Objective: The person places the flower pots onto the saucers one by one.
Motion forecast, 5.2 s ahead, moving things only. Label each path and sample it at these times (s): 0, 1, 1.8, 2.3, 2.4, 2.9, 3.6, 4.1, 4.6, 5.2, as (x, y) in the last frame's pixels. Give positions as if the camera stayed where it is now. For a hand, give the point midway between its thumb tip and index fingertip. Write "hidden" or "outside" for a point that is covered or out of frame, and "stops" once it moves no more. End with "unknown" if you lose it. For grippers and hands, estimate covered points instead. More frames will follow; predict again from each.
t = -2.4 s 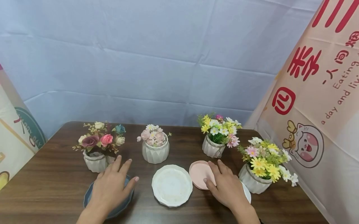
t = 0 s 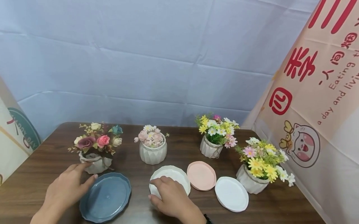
white pot of multicolored roses: (95, 152) (95, 152) (95, 152) (95, 152) (95, 152) (95, 152) (95, 152) (95, 152) (92, 152) (87, 151)
left hand: (99, 170) (91, 158) (95, 155) (93, 155) (93, 155) (94, 156) (95, 155) (98, 151) (93, 151) (89, 151)
right hand: (154, 189) (139, 198) (137, 196) (136, 194) (136, 194) (135, 195) stops

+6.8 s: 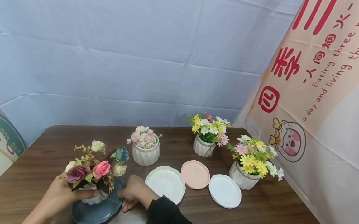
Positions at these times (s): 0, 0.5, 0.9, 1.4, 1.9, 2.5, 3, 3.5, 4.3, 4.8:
white pot of multicolored roses: (95, 178) (98, 185) (97, 187) (97, 187) (96, 187) (94, 179) (92, 171) (90, 165) (91, 161) (90, 161)
blue saucer: (98, 200) (98, 200) (98, 200) (98, 201) (98, 201) (95, 194) (93, 186) (91, 180) (92, 176) (92, 176)
left hand: (99, 177) (101, 186) (101, 189) (102, 190) (102, 190) (100, 179) (95, 171) (91, 164) (92, 161) (94, 162)
right hand: (127, 198) (126, 197) (126, 197) (125, 197) (126, 197) (124, 190) (121, 186) (118, 178) (119, 175) (119, 175)

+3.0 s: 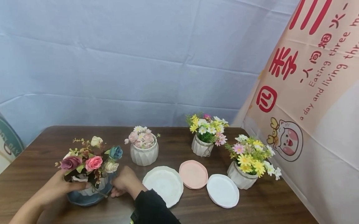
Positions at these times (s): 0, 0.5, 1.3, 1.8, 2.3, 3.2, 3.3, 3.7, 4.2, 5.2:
white pot of multicolored roses: (90, 171) (88, 165) (88, 161) stops
blue saucer: (90, 186) (89, 180) (90, 176) stops
left hand: (93, 172) (89, 164) (90, 161) (91, 162) (91, 161) (76, 175) (75, 177) (75, 179) (84, 186) (112, 188)
right hand: (119, 186) (116, 178) (117, 175) (117, 175) (114, 182) (116, 178) (117, 179) (117, 181) (124, 183) (150, 179)

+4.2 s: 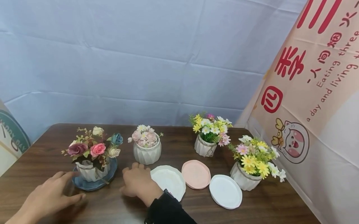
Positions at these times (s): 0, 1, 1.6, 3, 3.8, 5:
left hand: (88, 184) (115, 186) (124, 180) (139, 158) (141, 150) (147, 142)
right hand: (127, 181) (153, 178) (166, 177) (183, 177) (186, 178) (188, 179)

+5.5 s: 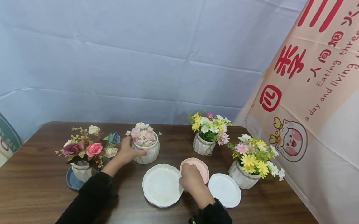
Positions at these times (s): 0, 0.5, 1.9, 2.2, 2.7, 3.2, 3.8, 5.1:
white pot of pale pink flowers: (145, 145) (145, 145) (145, 144) (145, 144) (145, 144) (146, 143) (147, 147) (141, 172)
large cream scalloped saucer: (163, 185) (162, 180) (140, 183) stops
left hand: (147, 142) (147, 142) (148, 144) (147, 142) (147, 143) (148, 141) (149, 143) (144, 169)
right hand: (188, 179) (191, 177) (167, 178) stops

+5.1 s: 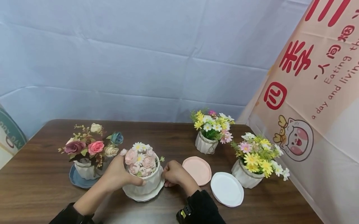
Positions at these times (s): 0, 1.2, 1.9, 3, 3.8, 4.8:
white pot of pale pink flowers: (142, 170) (143, 173) (144, 162) (144, 153) (144, 148) (143, 148)
large cream scalloped saucer: (144, 182) (145, 181) (145, 171) (144, 162) (145, 159) (144, 159)
left hand: (146, 167) (146, 171) (145, 160) (142, 150) (141, 146) (142, 145)
right hand: (168, 177) (170, 176) (167, 168) (167, 160) (166, 155) (166, 154)

